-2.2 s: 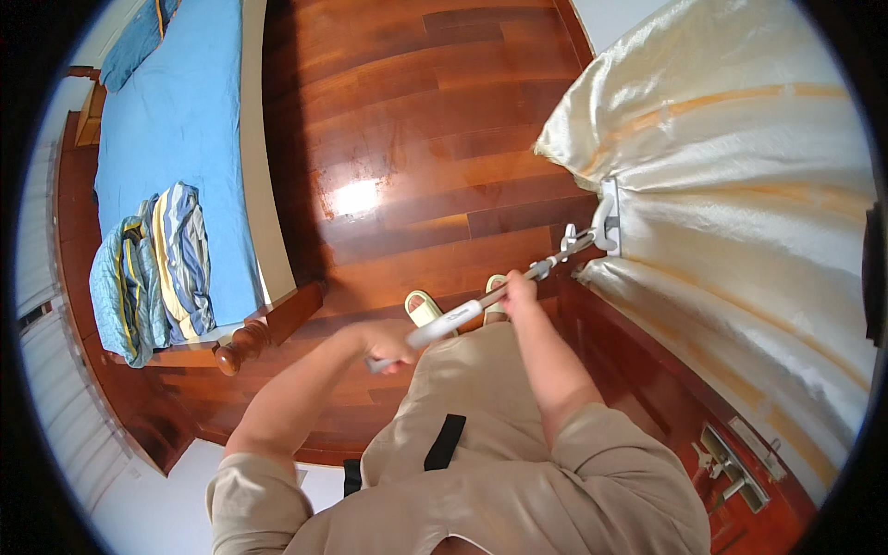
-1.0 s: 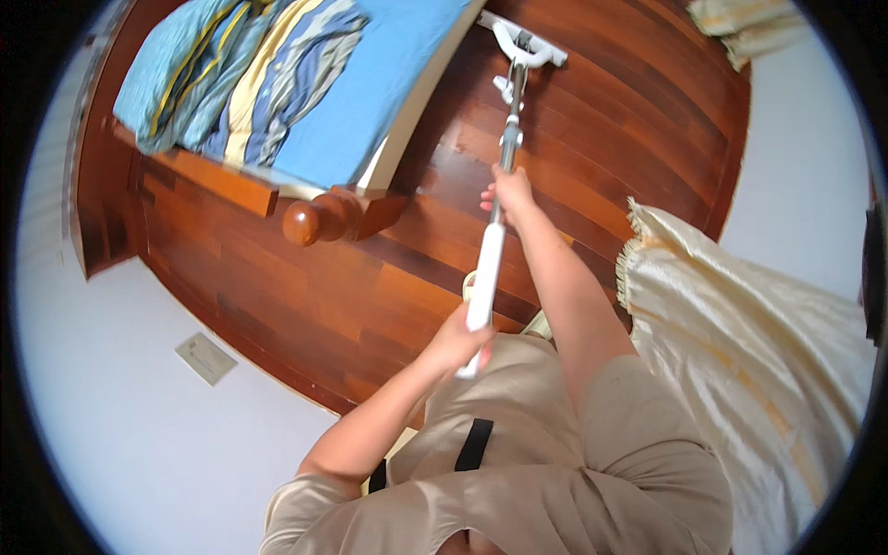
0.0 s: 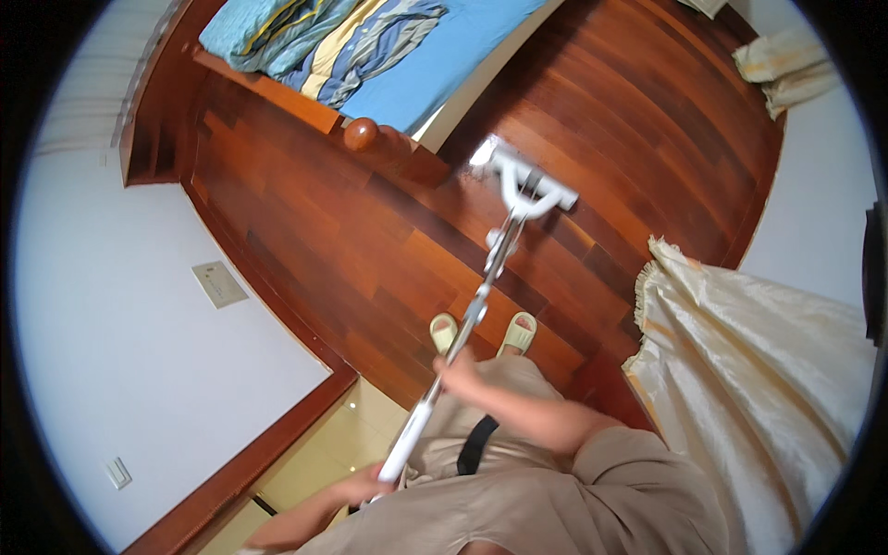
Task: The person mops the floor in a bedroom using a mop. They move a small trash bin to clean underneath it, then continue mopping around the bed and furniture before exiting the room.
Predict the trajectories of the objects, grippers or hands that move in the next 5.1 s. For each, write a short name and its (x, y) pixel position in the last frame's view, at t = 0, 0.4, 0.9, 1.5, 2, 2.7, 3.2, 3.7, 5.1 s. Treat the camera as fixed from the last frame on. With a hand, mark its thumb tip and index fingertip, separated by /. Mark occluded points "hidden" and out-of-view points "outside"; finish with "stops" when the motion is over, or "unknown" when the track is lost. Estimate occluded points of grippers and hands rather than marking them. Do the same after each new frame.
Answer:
white sponge mop with metal pole: (475, 311) (577, 221) (409, 398) (569, 390) (602, 384) (329, 369) (237, 298) (156, 229) (133, 93)
left hand: (399, 489)/(403, 471) (529, 362)/(528, 356) (337, 508)/(345, 497) (454, 448)/(459, 439) (502, 433)/(504, 420) (242, 447)/(250, 437) (212, 374)/(227, 360) (168, 220)/(174, 217) (138, 130)/(143, 127)
right hand: (438, 356)/(452, 353) (558, 246)/(572, 242) (380, 423)/(401, 421) (547, 372)/(545, 375) (574, 364)/(571, 367) (311, 368)/(316, 379) (250, 304)/(252, 314) (130, 219)/(142, 234) (132, 86)/(138, 89)

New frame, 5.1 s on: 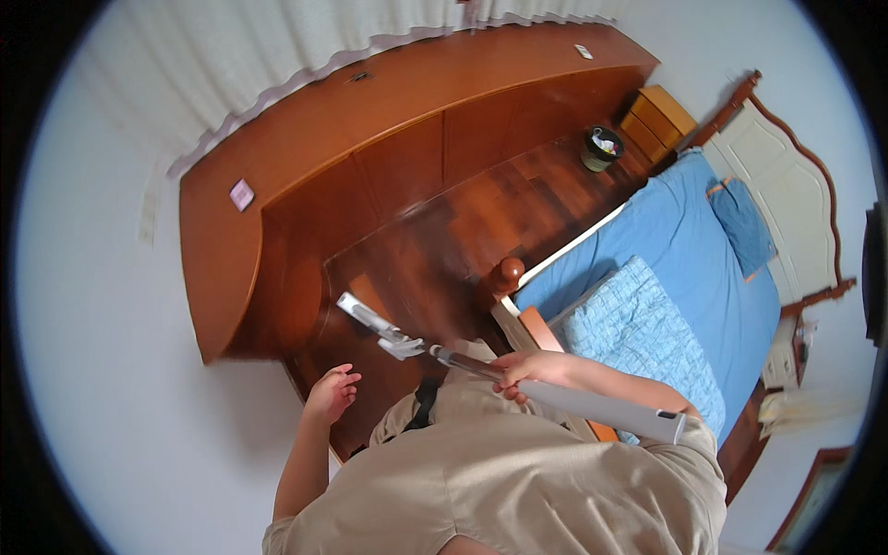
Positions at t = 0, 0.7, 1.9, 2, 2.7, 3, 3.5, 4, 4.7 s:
white sponge mop with metal pole: (447, 357) (528, 168) (646, 144) (649, 148) (652, 160) (652, 165) (655, 160) (659, 162) (662, 156)
left hand: (343, 373)/(349, 365) (353, 181)/(355, 181) (556, 89)/(554, 93) (569, 89)/(566, 92) (645, 90)/(636, 87) (635, 97)/(639, 85) (629, 99)/(635, 87) (640, 104)/(642, 93) (581, 140)/(582, 141)
right hand: (502, 385)/(484, 377) (531, 186)/(532, 188) (648, 148)/(648, 162) (649, 150)/(649, 165) (652, 156)/(651, 169) (656, 156)/(654, 169) (662, 147)/(660, 161) (664, 150)/(663, 162) (667, 148)/(666, 156)

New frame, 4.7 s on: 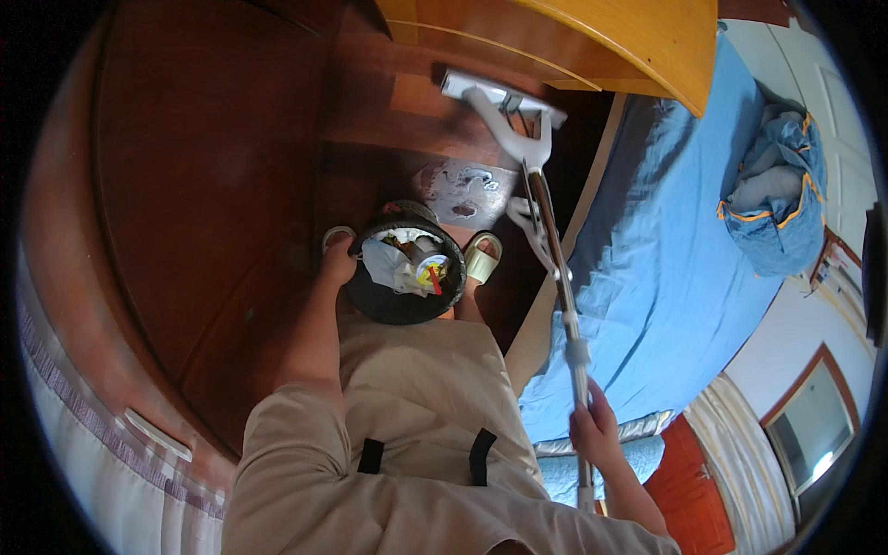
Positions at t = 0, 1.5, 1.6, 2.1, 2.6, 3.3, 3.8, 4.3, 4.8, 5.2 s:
white sponge mop with metal pole: (576, 352) (470, 468) (473, 474) (485, 442) (437, 363) (403, 376) (440, 451) (367, 389) (396, 442) (421, 486)
small trash bin with black liner: (404, 268) (487, 127) (490, 146) (498, 142) stops
left hand: (351, 255)/(354, 233) (449, 160)/(448, 157) (453, 181)/(450, 174) (495, 472)/(508, 472) (461, 372)/(467, 373) (414, 383)/(422, 378) (447, 468)/(448, 465) (361, 392)/(374, 375) (400, 458)/(403, 449) (429, 499)/(430, 494)
right hand: (575, 415)/(581, 385) (485, 536)/(485, 542) (490, 539)/(489, 545) (522, 551)/(525, 547) (492, 521)/(506, 497) (425, 498)/(440, 482) (454, 531)/(465, 520) (367, 464)/(365, 454) (415, 514)/(418, 512) (449, 545)/(453, 540)

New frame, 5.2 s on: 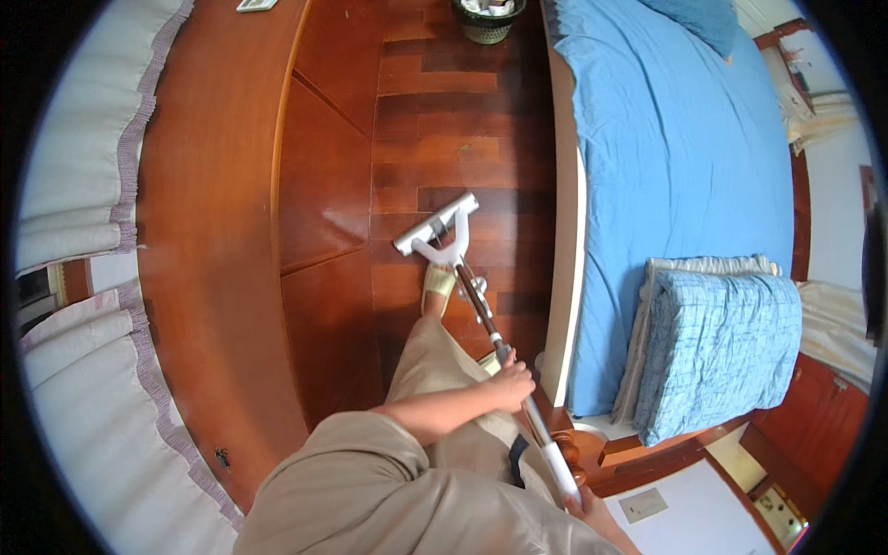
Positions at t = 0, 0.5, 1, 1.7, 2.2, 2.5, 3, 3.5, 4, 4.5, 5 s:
white sponge mop with metal pole: (504, 355) (494, 149) (494, 287) (529, 319) (546, 217) (515, 428) (521, 228) (468, 302) (523, 459) (504, 371) (522, 492)
left hand: (519, 403)/(520, 392) (489, 184)/(494, 180) (491, 347)/(490, 341) (518, 371)/(517, 369) (531, 278)/(532, 271) (496, 490)/(497, 487) (506, 285)/(507, 288) (479, 366)/(478, 355) (547, 500)/(548, 497) (514, 393)/(516, 387) (523, 538)/(528, 538)
right hand: (569, 496)/(575, 493) (527, 283)/(512, 290) (519, 441)/(505, 449) (524, 476)/(517, 472) (544, 352)/(536, 355) (497, 549)/(491, 550) (507, 370)/(498, 369) (507, 438)/(508, 443) (582, 551)/(588, 549) (515, 471)/(507, 479) outside

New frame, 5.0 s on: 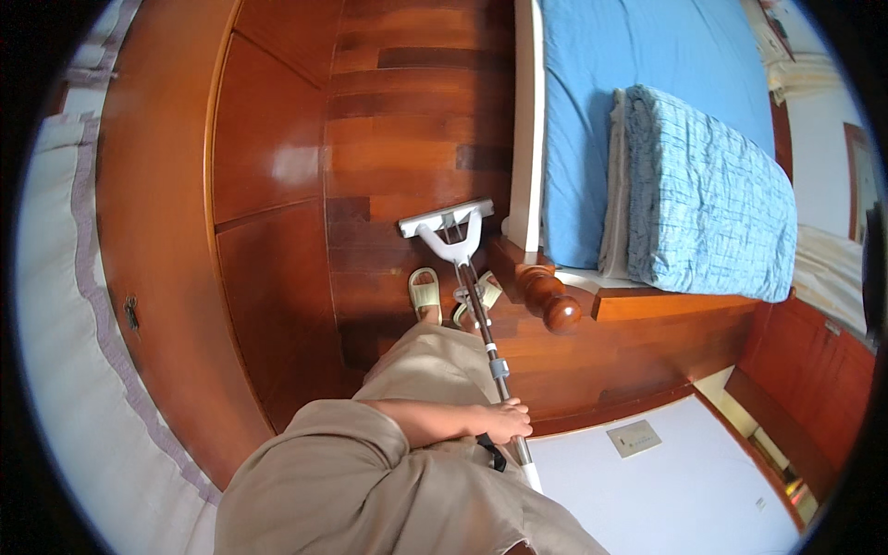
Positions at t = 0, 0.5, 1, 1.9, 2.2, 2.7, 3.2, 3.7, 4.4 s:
white sponge mop with metal pole: (498, 369) (487, 178) (498, 375) (429, 337) (441, 388) (441, 452) (510, 420) (549, 399) (591, 393)
left hand: (509, 438)/(515, 436) (483, 245)/(489, 239) (509, 450)/(513, 448) (470, 363)/(473, 362) (482, 398)/(484, 397) (483, 447)/(485, 448) (558, 422)/(561, 416) (596, 393)/(597, 392) (630, 426)/(630, 422)
right hand: (545, 523)/(542, 524) (498, 335)/(485, 350) (547, 529)/(540, 531) (511, 434)/(519, 433) (524, 459)/(535, 458) (524, 492)/(536, 488) (613, 453)/(622, 449) (659, 436)/(660, 428) (683, 456)/(684, 451)

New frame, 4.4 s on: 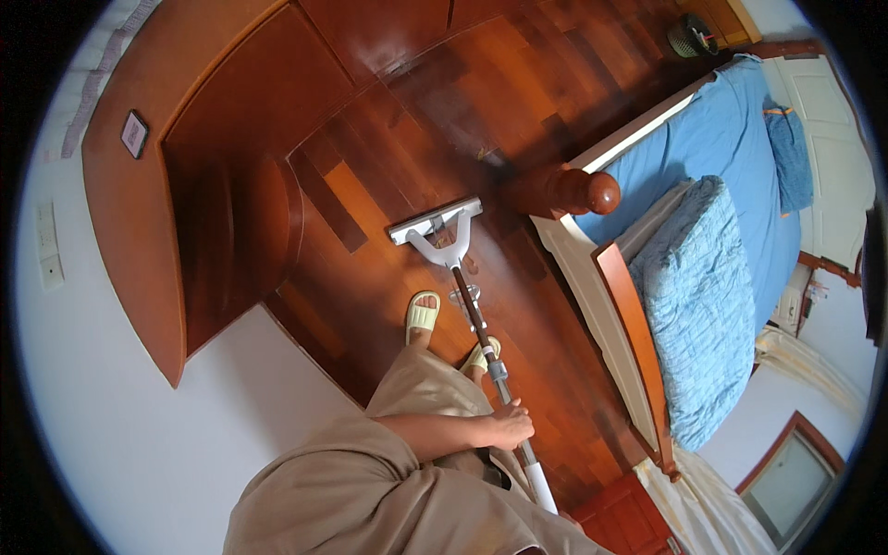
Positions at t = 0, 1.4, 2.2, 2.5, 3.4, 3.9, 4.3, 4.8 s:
white sponge mop with metal pole: (497, 370) (450, 288) (528, 402) (525, 424) (523, 386) (525, 375) (528, 400) (517, 439)
left hand: (514, 439)/(514, 436) (458, 349)/(461, 344) (526, 449)/(525, 447) (525, 470)/(524, 469) (514, 436)/(513, 435) (519, 424)/(517, 423) (523, 448)/(521, 447) (520, 488)/(518, 486)
right hand: (547, 518)/(545, 517) (513, 427)/(511, 426) (544, 500)/(538, 503) (541, 519)/(534, 523) (524, 488)/(516, 494) (521, 478)/(512, 482) (533, 498)/(523, 502) (533, 542)/(530, 538)

